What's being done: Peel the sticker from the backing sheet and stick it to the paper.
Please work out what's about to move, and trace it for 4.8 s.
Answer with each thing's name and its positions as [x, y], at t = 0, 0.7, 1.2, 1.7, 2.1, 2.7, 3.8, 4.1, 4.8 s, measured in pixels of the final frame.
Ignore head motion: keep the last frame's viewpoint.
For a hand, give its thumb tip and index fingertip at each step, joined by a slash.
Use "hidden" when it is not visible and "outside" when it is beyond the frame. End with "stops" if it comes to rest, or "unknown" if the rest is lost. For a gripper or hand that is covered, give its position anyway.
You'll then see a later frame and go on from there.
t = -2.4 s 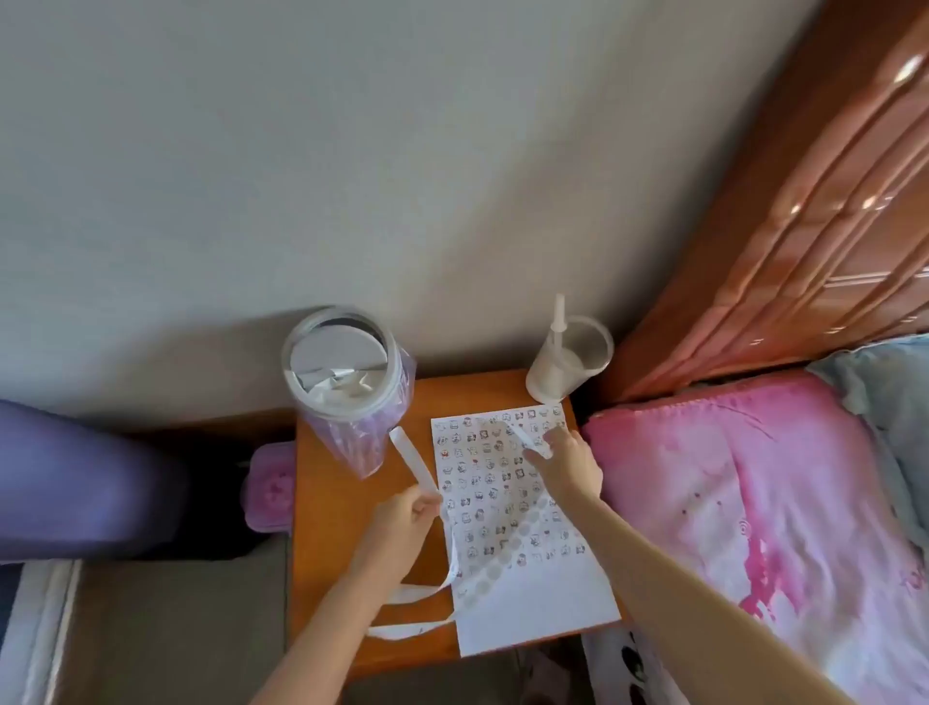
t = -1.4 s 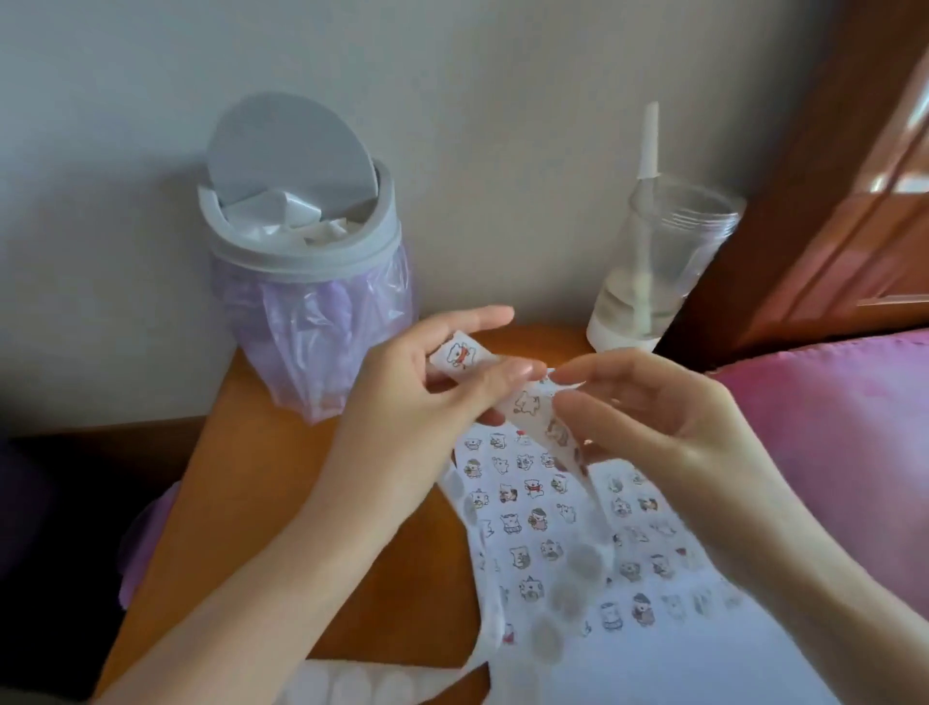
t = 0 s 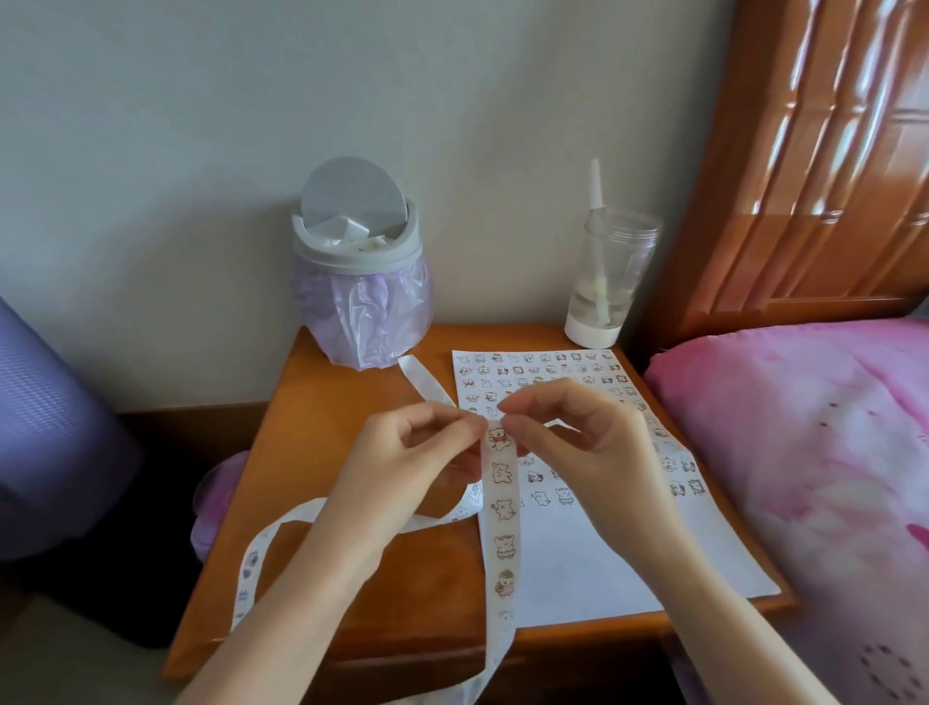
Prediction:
long white sticker backing strip: [502, 526] [490, 552] [483, 563] [489, 566] [486, 568] [463, 555] [479, 602] stops
round cartoon sticker with red accent: [498, 436] [494, 460] [492, 473] [495, 475] [492, 479] [517, 463] [525, 529] [525, 531] hidden
round pale cartoon animal sticker: [501, 472] [496, 497] [491, 508] [495, 510] [491, 513] [461, 498] [483, 550] stops
round waving cartoon cat sticker: [502, 509] [493, 533] [486, 546] [491, 547] [487, 551] [461, 533] [480, 587] stops
round chubby cartoon cat sticker: [505, 547] [490, 570] [481, 582] [486, 583] [483, 587] [462, 571] [477, 627] stops
round brown and red cartoon sticker: [505, 583] [484, 605] [473, 615] [479, 617] [476, 621] [462, 609] [473, 663] stops
round outlined cartoon animal sticker: [505, 615] [479, 637] [466, 647] [472, 649] [469, 652] [463, 646] hidden hidden hidden
left hand: [486, 419]/[498, 426] [479, 438]/[496, 449] [483, 444]/[496, 456] [483, 447]/[498, 463] [483, 444]/[493, 461] [448, 449]/[457, 461] [476, 488]/[482, 505] stops
right hand: [505, 422]/[498, 410] [497, 452]/[488, 447] [493, 464]/[488, 459] [495, 466]/[490, 459] [495, 468]/[486, 462] [521, 451]/[518, 453] [516, 511]/[515, 515] [516, 511]/[515, 516] [508, 527]/[521, 507]

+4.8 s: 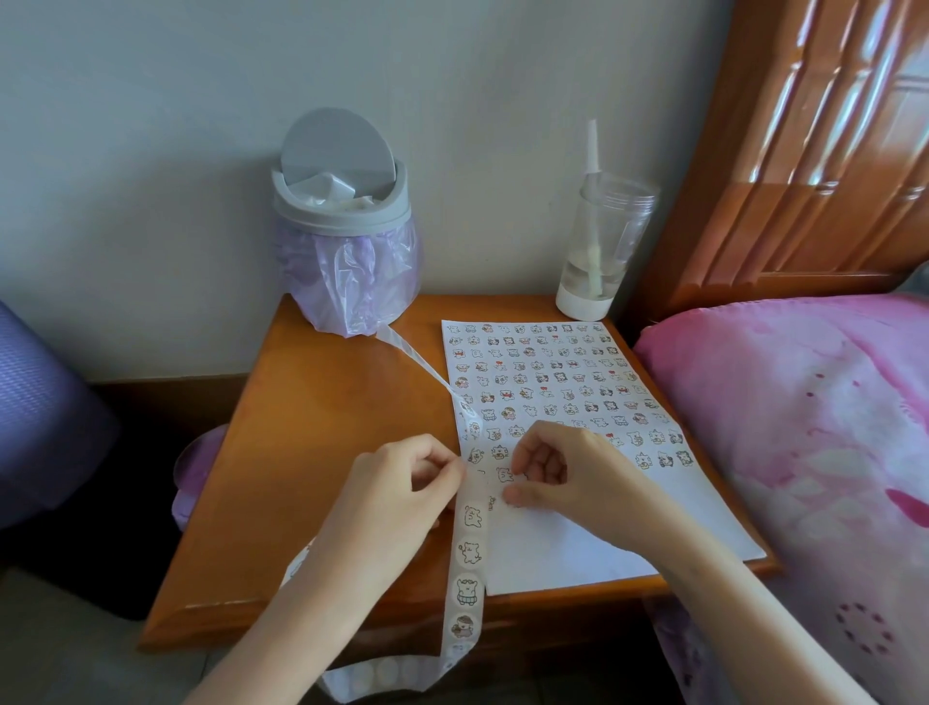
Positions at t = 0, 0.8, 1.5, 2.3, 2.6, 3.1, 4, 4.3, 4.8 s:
round pale cartoon animal sticker: [473, 516] [474, 468] [478, 468] [544, 487] [540, 491] [538, 493] hidden hidden [540, 495]
round waving cartoon cat sticker: [470, 552] [474, 503] [477, 503] [474, 515] stops
round chubby cartoon cat sticker: [466, 590] [474, 539] [472, 539] [472, 551] stops
round brown and red cartoon sticker: [462, 625] [472, 575] [468, 575] [471, 589] stops
round outlined cartoon animal sticker: hidden [471, 607] [463, 609] [472, 622] stops
left hand: [466, 456]/[473, 474] [455, 418]/[469, 451] [468, 444]/[479, 460] [463, 458]/[472, 469] [462, 456]/[473, 471] [463, 459]/[474, 475] [462, 457]/[472, 479] [461, 456]/[471, 478] [461, 456]/[473, 471]
right hand: [498, 494]/[512, 475] [481, 468]/[480, 457] [480, 456]/[487, 463] [541, 477]/[541, 474] [535, 480]/[534, 478] [535, 485]/[536, 483] [514, 490]/[542, 461] [497, 489]/[538, 456] [524, 449]/[529, 453]

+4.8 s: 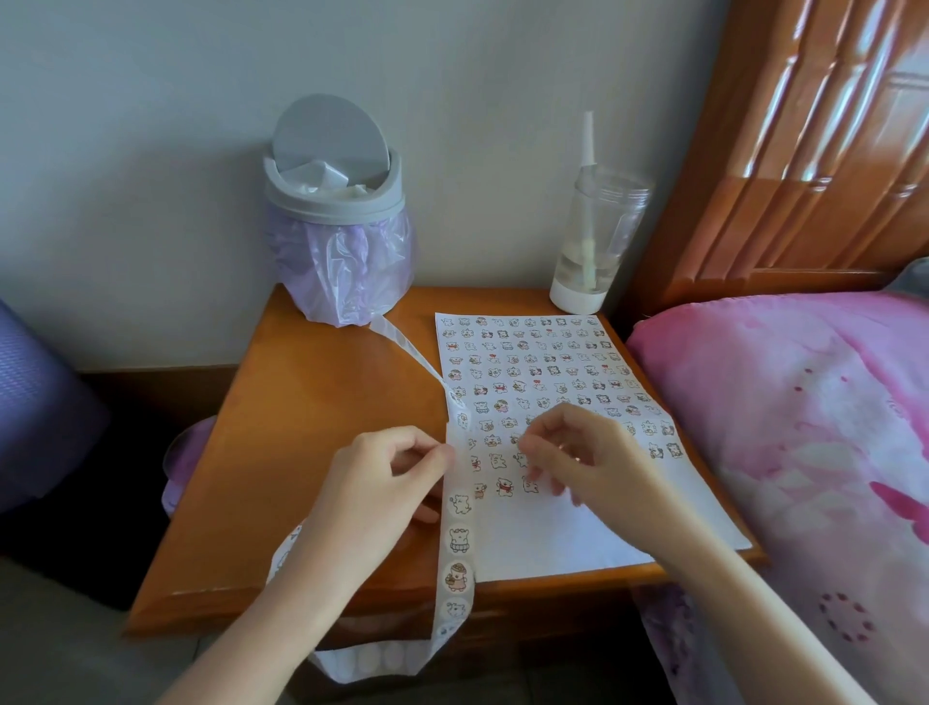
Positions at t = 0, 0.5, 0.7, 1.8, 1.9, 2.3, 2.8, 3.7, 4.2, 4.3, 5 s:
long white sticker backing strip: [457, 557] [466, 548] [466, 545] [477, 544] [480, 544] [478, 548] [486, 541] [486, 546] stops
round waving cartoon cat sticker: [460, 504] [458, 462] [465, 456] [471, 457] [469, 458] [469, 461] [568, 467] [556, 481] stops
round chubby cartoon cat sticker: [459, 539] [464, 498] [467, 491] [475, 490] [474, 492] [472, 494] [482, 511] [480, 521] stops
round brown and red cartoon sticker: [456, 576] [466, 533] [466, 527] [476, 526] [477, 527] [475, 529] [488, 548] [486, 556] stops
round outlined cartoon animal sticker: [454, 608] [469, 568] [466, 564] [480, 563] [482, 562] [481, 566] [492, 586] [492, 594] stops
left hand: [452, 445]/[464, 460] [441, 402]/[459, 437] [453, 414]/[472, 446] [462, 423]/[488, 454] [460, 423]/[488, 446] [454, 426]/[471, 455] [465, 450]/[481, 452] [461, 456]/[476, 464] stops
right hand: [515, 439]/[520, 443] [465, 463]/[465, 454] [470, 458]/[467, 446] [476, 450]/[473, 449] [473, 454]/[473, 449] [470, 452]/[474, 454] [563, 452]/[563, 460] [547, 463]/[552, 466] [545, 469]/[550, 470] [541, 472]/[552, 472] [544, 464]/[562, 452]

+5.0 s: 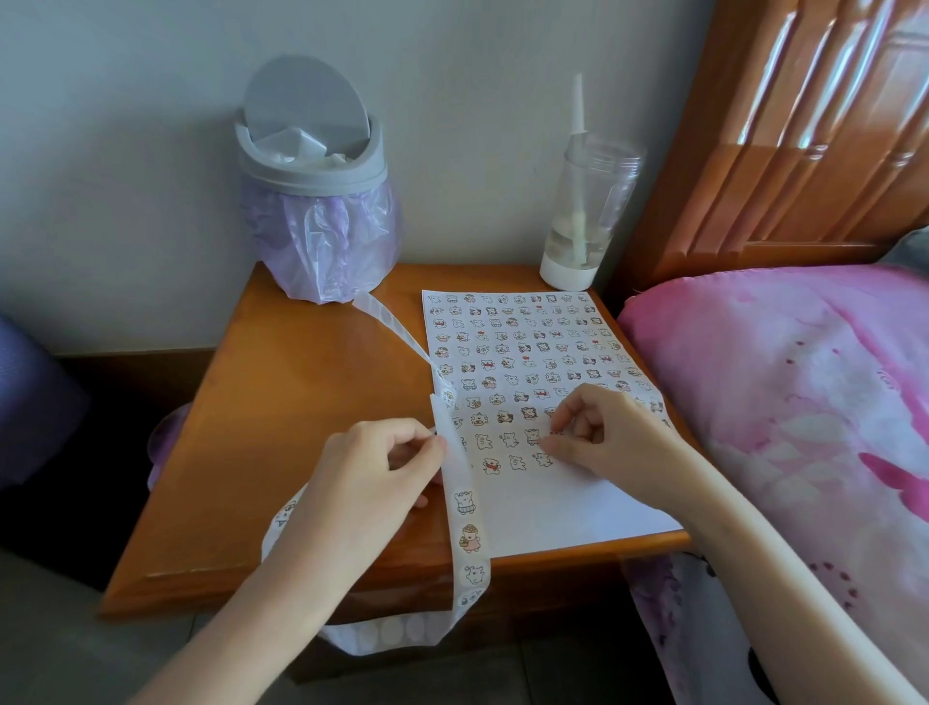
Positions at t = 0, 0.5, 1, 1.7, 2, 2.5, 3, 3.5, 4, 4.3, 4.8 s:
long white sticker backing strip: [467, 523] [465, 520] [481, 522] [489, 525] [491, 526] [494, 521] [494, 527] stops
round chubby cartoon cat sticker: [464, 501] [454, 466] [466, 446] [477, 449] [481, 451] [597, 433] [572, 454] stops
round brown and red cartoon sticker: [469, 538] [459, 501] [474, 481] [484, 483] [485, 483] [492, 502] [491, 508] stops
round outlined cartoon animal sticker: [473, 574] [468, 536] [481, 516] [489, 518] [489, 518] [497, 539] [495, 546] stops
left hand: [448, 433]/[459, 438] [428, 404]/[446, 419] [459, 414]/[476, 435] [472, 430]/[483, 433] [470, 426]/[483, 433] [485, 441]/[492, 445] [488, 451]/[495, 452] stops
right hand: [532, 441]/[549, 429] [475, 440]/[474, 435] [474, 447]/[473, 437] [482, 439]/[486, 437] [481, 436]/[488, 438] [596, 425]/[594, 431] [566, 441]/[565, 438] [561, 443]/[564, 443] [556, 448]/[562, 444] [547, 443]/[574, 425] [549, 457]/[573, 435]

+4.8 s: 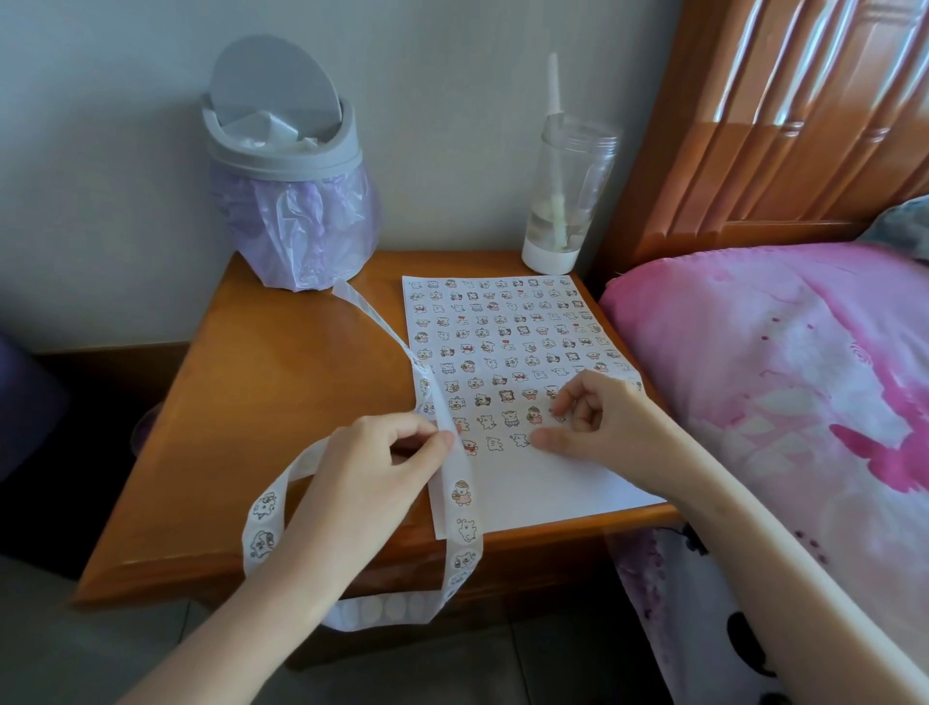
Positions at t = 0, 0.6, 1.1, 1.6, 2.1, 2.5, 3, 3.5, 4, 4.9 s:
long white sticker backing strip: [464, 512] [462, 503] [477, 507] [499, 510] [498, 509] [496, 510] [482, 505] [480, 509] stops
round brown and red cartoon sticker: [462, 493] [459, 483] [466, 454] [481, 439] [482, 436] [481, 441] [589, 408] [570, 430] [567, 432] [564, 436]
round outlined cartoon animal sticker: [466, 529] [463, 519] [476, 490] [491, 474] [492, 469] [489, 473] [479, 485] [477, 492] stops
left hand: [459, 430]/[467, 436] [451, 420]/[462, 436] [450, 399]/[461, 403] [457, 382]/[488, 408] [470, 405]/[488, 416] [472, 409]/[484, 425] [467, 429]/[474, 425] [465, 432]/[470, 427] stops
right hand: [528, 438]/[552, 415] [533, 417]/[544, 414] [483, 436]/[494, 405] [486, 436]/[485, 423] [486, 430]/[481, 416] [485, 435]/[484, 433] [590, 402]/[588, 405] [565, 420]/[567, 421] [561, 424]/[566, 423] [550, 424]/[570, 405]

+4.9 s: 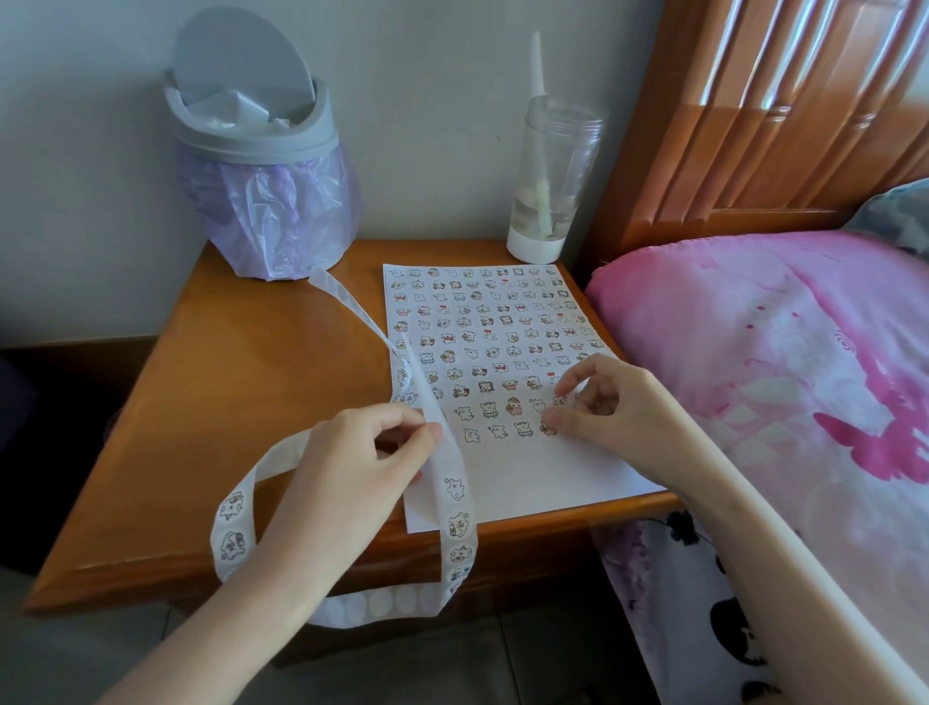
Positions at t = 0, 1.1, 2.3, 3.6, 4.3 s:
long white sticker backing strip: [457, 506] [485, 495] [477, 496] [472, 505] [469, 506]
round outlined cartoon animal sticker: [454, 488] [462, 438] [566, 409] [574, 421] hidden
left hand: [445, 426]/[446, 420] [429, 371]/[447, 393] [458, 409]/[466, 415] [460, 426]/[464, 433] [458, 425]/[462, 435]
right hand: [533, 416]/[554, 396] [472, 433]/[463, 424] [568, 402]/[564, 405] [564, 411]/[571, 413] [550, 418]/[575, 390]

